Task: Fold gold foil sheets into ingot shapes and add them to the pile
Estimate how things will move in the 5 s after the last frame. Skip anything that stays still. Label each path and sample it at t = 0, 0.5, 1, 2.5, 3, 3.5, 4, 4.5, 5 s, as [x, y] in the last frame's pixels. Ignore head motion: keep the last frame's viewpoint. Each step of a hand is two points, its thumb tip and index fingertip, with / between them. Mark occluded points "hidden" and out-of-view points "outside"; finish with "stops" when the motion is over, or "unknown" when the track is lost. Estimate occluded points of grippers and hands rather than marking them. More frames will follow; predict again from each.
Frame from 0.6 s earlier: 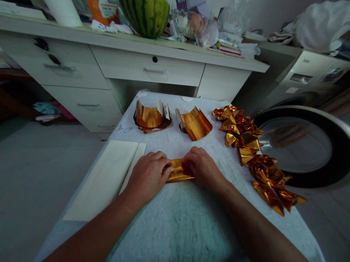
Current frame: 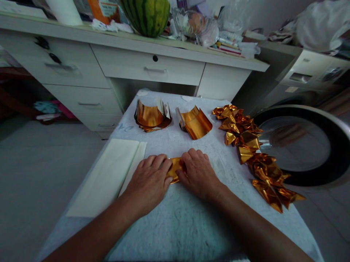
left hand: [169, 176]/[172, 168] [166, 179]/[173, 163] [163, 178]/[178, 169] [168, 194]/[175, 183] [174, 185]/[175, 184] [173, 176]/[176, 181] [172, 173]/[171, 180] [167, 172]/[165, 178] [166, 173]/[165, 177]
right hand: [178, 170]/[183, 166] [170, 175]/[183, 166] [179, 176]/[183, 163] [204, 170]/[198, 155] [188, 181]/[186, 177] [190, 175]/[186, 178] [187, 170]/[187, 176] [188, 169]/[190, 172] [188, 168]/[194, 171]

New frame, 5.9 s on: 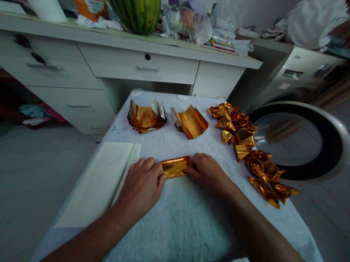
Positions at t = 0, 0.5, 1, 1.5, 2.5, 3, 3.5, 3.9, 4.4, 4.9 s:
left hand: [162, 174]/[160, 178] [160, 175]/[160, 172] [161, 175]/[162, 175] [165, 182]/[173, 179] [149, 196]/[165, 181] [155, 192]/[167, 180] [155, 191]/[169, 180] [155, 191]/[168, 179] [161, 187]/[169, 182] [169, 179]/[171, 179]
right hand: [186, 169]/[192, 171] [186, 169]/[191, 171] [186, 169]/[191, 171] [187, 169]/[191, 169] [172, 171]/[176, 168] [167, 173]/[175, 166] [178, 170]/[182, 158] [190, 169]/[195, 152] [200, 166]/[198, 157] [188, 171]/[186, 171]

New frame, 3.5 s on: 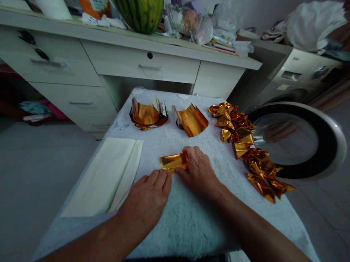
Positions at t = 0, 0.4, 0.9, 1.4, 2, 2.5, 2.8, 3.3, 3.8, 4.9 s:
left hand: [155, 186]/[169, 176] [156, 186]/[168, 175] [162, 182]/[169, 177] [170, 175]/[172, 175] [167, 168]/[169, 173] [168, 165]/[171, 166] [167, 164]/[170, 167] [165, 166]/[170, 167] [169, 166]/[173, 166] [169, 160]/[167, 162]
right hand: [178, 167]/[182, 155] [190, 166]/[195, 149] [199, 163]/[198, 154] [188, 168]/[186, 167] [185, 168]/[183, 167] [187, 163]/[184, 165] [188, 160]/[186, 156] [194, 159]/[190, 159] [193, 160]/[193, 162] [194, 153]/[194, 154]

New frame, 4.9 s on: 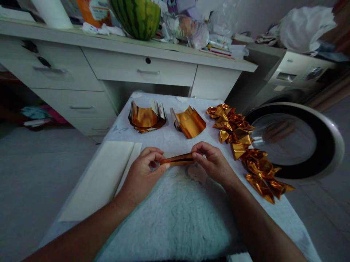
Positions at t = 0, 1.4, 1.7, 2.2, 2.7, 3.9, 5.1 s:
gold foil sheet with white backing: [177, 159] [176, 166] [177, 157] [167, 150] [171, 148] [175, 170] [175, 171]
left hand: [167, 162]/[165, 164] [167, 156]/[167, 155] [159, 157]/[155, 144] [175, 169]/[176, 160] [167, 155]/[168, 156] [164, 169]/[167, 169] [173, 189]/[181, 172]
right hand: [192, 155]/[192, 156] [188, 159]/[189, 158] [189, 154]/[190, 155] [179, 164]/[174, 157] [181, 166]/[172, 159] [186, 162]/[185, 161] [192, 175]/[185, 176]

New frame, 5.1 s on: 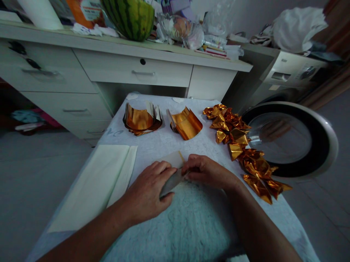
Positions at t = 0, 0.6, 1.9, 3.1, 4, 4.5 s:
gold foil sheet with white backing: [172, 173] [173, 166] [173, 168] [172, 167] [171, 166] [167, 167]
left hand: [170, 192]/[178, 175] [164, 172]/[169, 169] [166, 173]/[173, 175] [165, 174]/[171, 175] [163, 173]/[168, 171] [169, 168]/[166, 157]
right hand: [189, 177]/[182, 179] [183, 166]/[185, 167] [183, 166]/[182, 166] [180, 167]/[181, 170] [180, 168]/[180, 170] [177, 166]/[182, 171]

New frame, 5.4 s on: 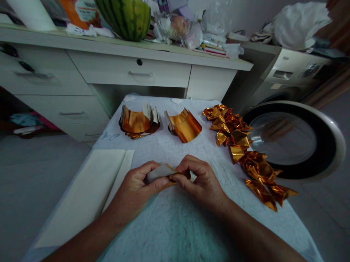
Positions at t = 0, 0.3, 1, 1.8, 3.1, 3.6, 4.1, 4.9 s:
gold foil sheet with white backing: [165, 174] [166, 175] [168, 178] [168, 180] [169, 168] [169, 168] [167, 170] [166, 172]
left hand: [171, 179]/[170, 176] [168, 179]/[170, 175] [166, 180]/[169, 182] [162, 177]/[169, 179] [171, 185]/[179, 181] [165, 195]/[179, 181] [165, 197]/[177, 182] [159, 204]/[163, 189]
right hand: [174, 176]/[178, 181] [174, 177]/[177, 182] [174, 180]/[173, 183] [179, 179]/[177, 183] [185, 169]/[182, 158] [185, 168]/[183, 156] [182, 170]/[175, 173] [166, 178]/[176, 171]

